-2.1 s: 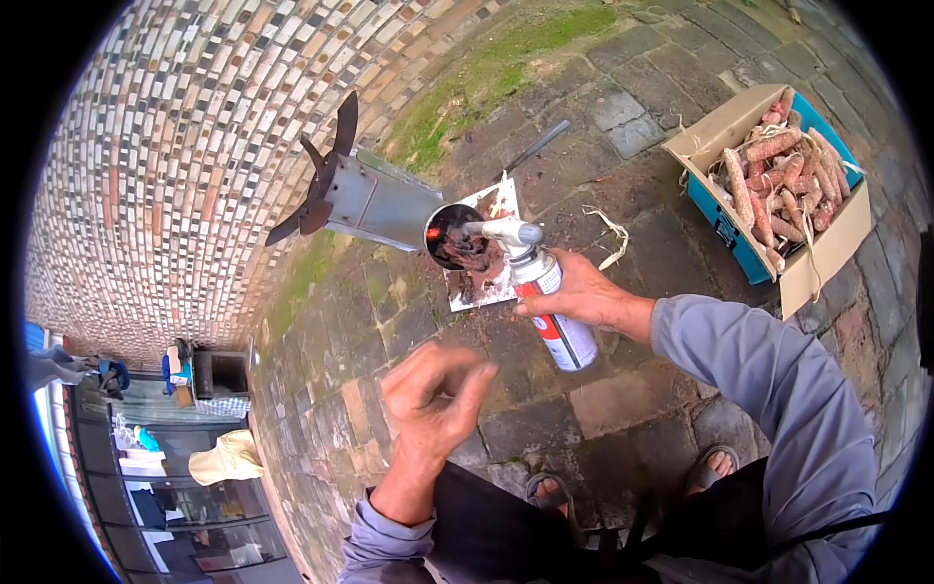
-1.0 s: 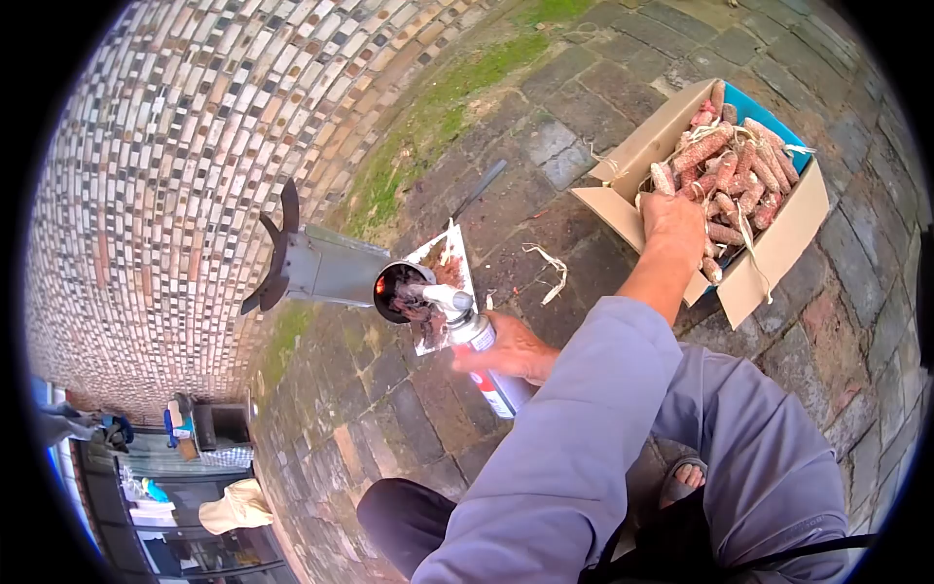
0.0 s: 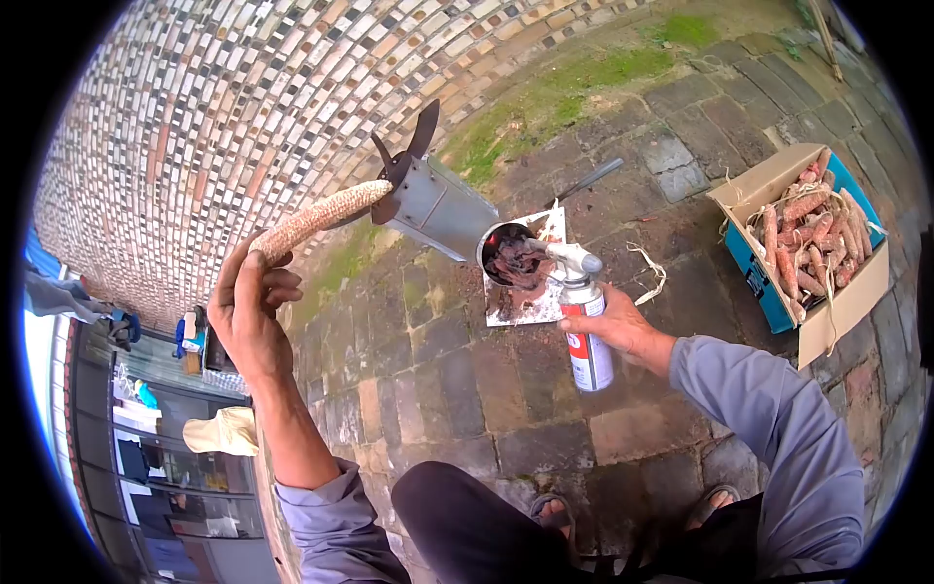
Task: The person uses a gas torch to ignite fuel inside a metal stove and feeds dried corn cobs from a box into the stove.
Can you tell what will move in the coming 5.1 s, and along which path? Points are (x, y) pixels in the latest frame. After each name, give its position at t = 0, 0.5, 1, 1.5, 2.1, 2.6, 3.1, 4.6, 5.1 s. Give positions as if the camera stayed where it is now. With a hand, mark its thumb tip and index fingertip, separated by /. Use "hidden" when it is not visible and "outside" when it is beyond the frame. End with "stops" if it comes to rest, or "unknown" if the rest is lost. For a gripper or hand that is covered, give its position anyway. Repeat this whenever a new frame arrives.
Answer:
gas torch with canister: (582, 317) (575, 320) (579, 319) (563, 291) (592, 306) (615, 305) (595, 306) (594, 329) (589, 333)
long pale corn cob: (318, 219) (341, 198) hidden hidden hidden hidden hidden hidden hidden
slim red corn cob: hidden hidden hidden hidden hidden hidden (817, 251) (332, 185) hidden
pinkish corn cob: (771, 234) (771, 234) (771, 234) hidden hidden (777, 223) (804, 203) (344, 235) (347, 205)
left hand: (255, 252)/(262, 234) (316, 186)/(316, 194) (451, 226)/(443, 199) (786, 248)/(786, 220) (778, 273)/(768, 249) (785, 292)/(771, 249) (813, 254)/(797, 237) (326, 183)/(322, 184) (350, 159)/(326, 156)
right hand: (559, 326)/(569, 295) (552, 333)/(560, 298) (556, 329)/(564, 297) (568, 329)/(575, 296) (580, 332)/(583, 303) (600, 332)/(593, 307) (582, 338)/(586, 310) (572, 339)/(579, 311) (569, 343)/(572, 315)

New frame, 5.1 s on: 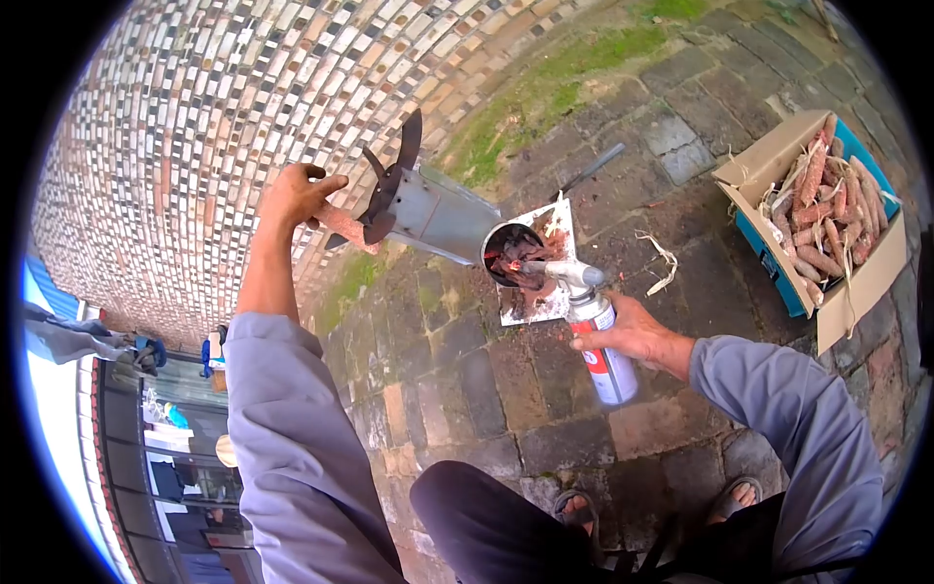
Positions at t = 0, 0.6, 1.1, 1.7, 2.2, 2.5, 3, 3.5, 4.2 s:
gas torch with canister: (595, 331) (601, 325) (597, 327) (579, 306) (579, 308) (602, 310) (627, 315) (610, 311) (596, 322)
pinkish corn cob: (343, 225) (314, 214) (384, 194) hidden hidden hidden hidden hidden hidden
corn cob with husk strands: (813, 172) (813, 172) (813, 172) (813, 172) (813, 172) (813, 172) (815, 168) (817, 182) (343, 254)
left hand: (341, 180)/(319, 178) (285, 206)/(279, 213) (305, 175)/(299, 183) (658, 382)/(647, 341) (815, 248)/(808, 216) (815, 227)/(797, 180) (818, 222)/(796, 180) (821, 208)/(803, 183) (321, 316)/(314, 277)
right hand: (574, 345)/(578, 314) (579, 337)/(585, 306) (574, 339)/(581, 310) (563, 332)/(571, 304) (573, 340)/(579, 311) (592, 344)/(593, 313) (614, 342)/(609, 308) (598, 350)/(601, 314) (572, 337)/(579, 303)

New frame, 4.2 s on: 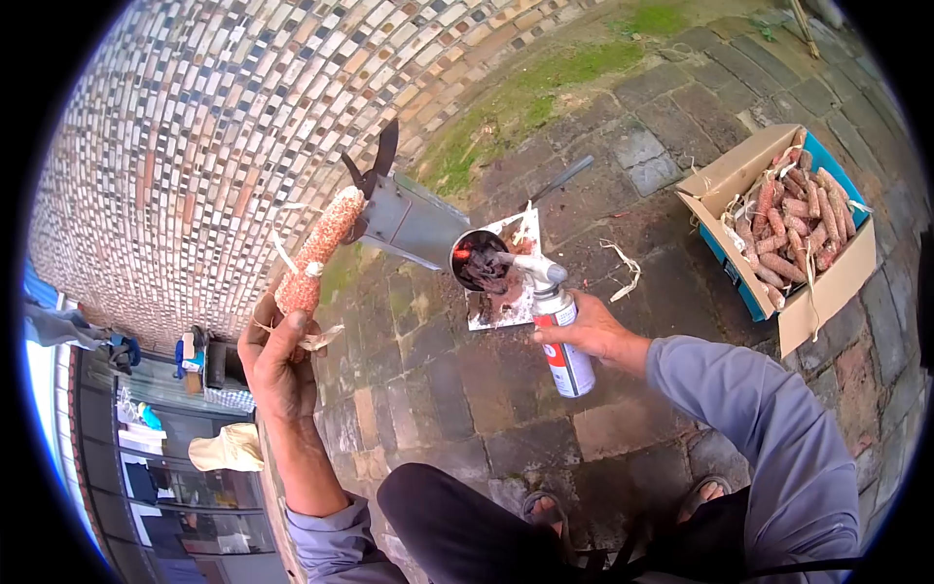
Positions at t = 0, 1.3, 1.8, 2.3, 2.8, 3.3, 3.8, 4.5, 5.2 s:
gas torch with canister: (558, 324) (541, 343) (547, 342) (557, 336) (536, 304) (587, 317) (587, 314) (588, 327) (572, 338)
corn cob with husk strands: (320, 251) (285, 187) (344, 173) hidden hidden hidden hidden hidden hidden
short pale corn cob: hidden hidden hidden hidden hidden hidden (810, 217) (283, 258) (335, 215)
short red corn cob: hidden hidden hidden hidden (821, 251) (821, 251) (810, 237) (300, 327) (346, 247)
left hand: (297, 309)/(291, 273) (313, 176)/(300, 198) (344, 173)/(329, 157) (452, 218)/(440, 176) (797, 253)/(806, 219) (827, 264)/(808, 220) (808, 225)/(799, 198) (266, 277)/(270, 269) (326, 216)/(309, 216)
right hand: (534, 338)/(542, 307) (520, 360)/(530, 325) (524, 358)/(532, 327) (535, 353)/(543, 323) (550, 361)/(551, 330) (568, 358)/(565, 325) (568, 359)/(566, 324) (568, 340)/(572, 311) (552, 351)/(560, 320)

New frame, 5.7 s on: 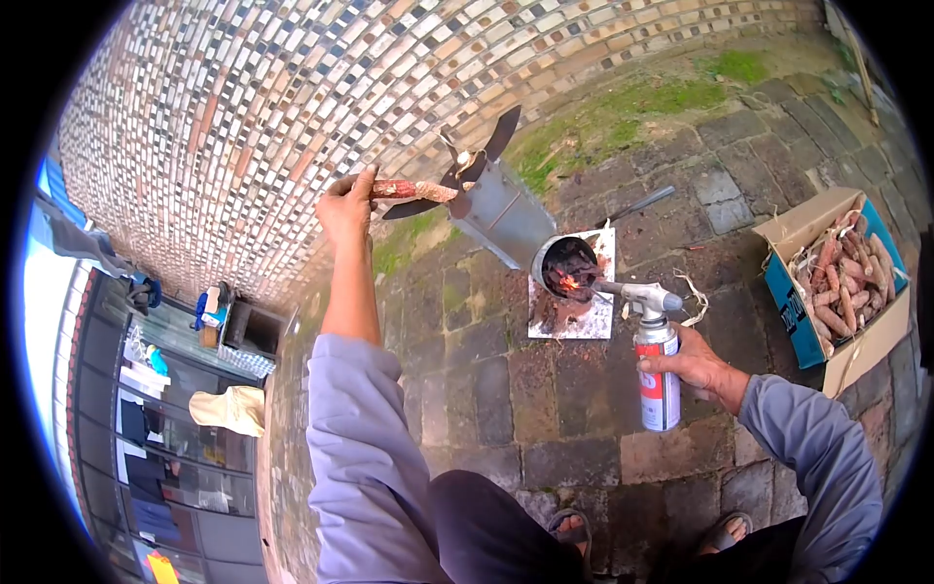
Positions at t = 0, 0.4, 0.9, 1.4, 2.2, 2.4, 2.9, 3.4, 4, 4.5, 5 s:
gas torch with canister: (657, 355) (656, 359) (655, 358) (657, 357) (637, 321) (654, 339) (679, 322) (679, 343) (668, 349) stops
short red corn cob: (391, 190) (435, 162) hidden hidden (553, 226) (553, 226) (553, 226) hidden hidden hidden hidden
small tan corn cob: hidden hidden hidden hidden (859, 310) (861, 307) (869, 298) (407, 196) (457, 165) (464, 176) (425, 167)
left hand: (369, 163)/(365, 179) (429, 148)/(397, 141) (393, 185)/(380, 178) (450, 315)/(445, 309) (843, 302)/(847, 279) (836, 319)/(849, 299) (854, 313)/(857, 281) (401, 216)/(388, 199) (443, 158)/(435, 141) (455, 168)/(454, 156) (409, 161)/(403, 153)
right hand: (640, 366)/(643, 339) (638, 371)/(642, 344) (637, 369)/(640, 341) (640, 366)/(644, 338) (644, 367)/(647, 334) (649, 373)/(651, 339) (671, 344)/(666, 320) (663, 350)/(662, 318) (651, 355)/(653, 324) stops

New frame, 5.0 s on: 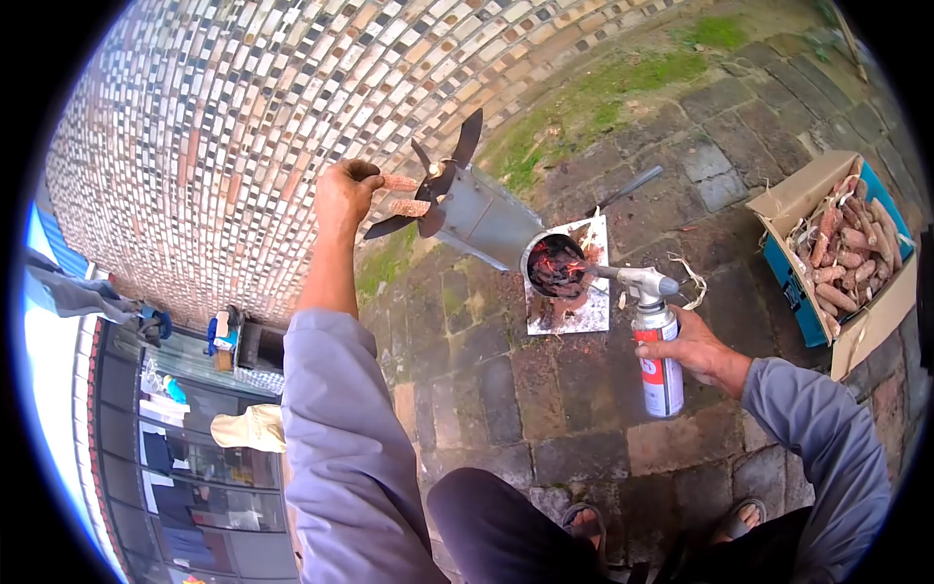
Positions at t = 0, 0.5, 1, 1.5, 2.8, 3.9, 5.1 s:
gas torch with canister: (657, 343) (652, 340) (652, 346) (648, 352) (631, 351) (621, 346) (622, 353)
left hand: (381, 179)/(375, 171) (358, 181)/(354, 174) (387, 214)/(374, 195) (350, 231)/(339, 230) (594, 464)/(568, 459) (606, 340)/(618, 306) (628, 308)/(639, 295)
right hand: (637, 352)/(641, 322) (632, 350)/(635, 321) (632, 357)/(635, 323) (629, 364)/(633, 330) (608, 365)/(620, 331) (591, 352)/(603, 321) (593, 353)/(604, 317)

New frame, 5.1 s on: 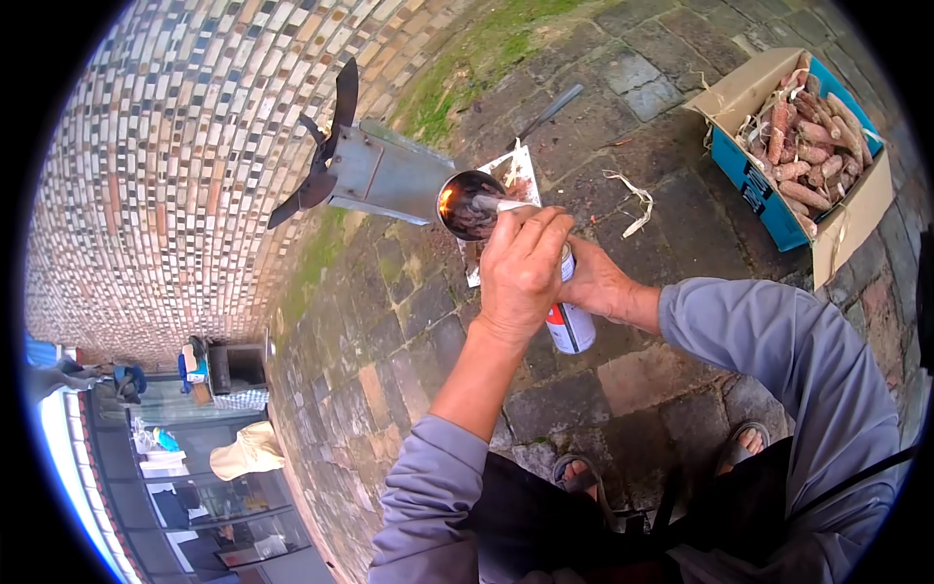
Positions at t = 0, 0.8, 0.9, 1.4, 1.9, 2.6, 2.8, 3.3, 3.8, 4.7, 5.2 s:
left hand: (558, 236)/(566, 218) (533, 327)/(522, 302) (535, 345)/(524, 322) (555, 356)/(548, 335) (560, 248)/(554, 207) (562, 256)/(577, 231) (571, 260)/(579, 231) (570, 248)/(586, 220) (568, 245)/(591, 223) (564, 245)/(587, 221) (562, 241)/(583, 219)

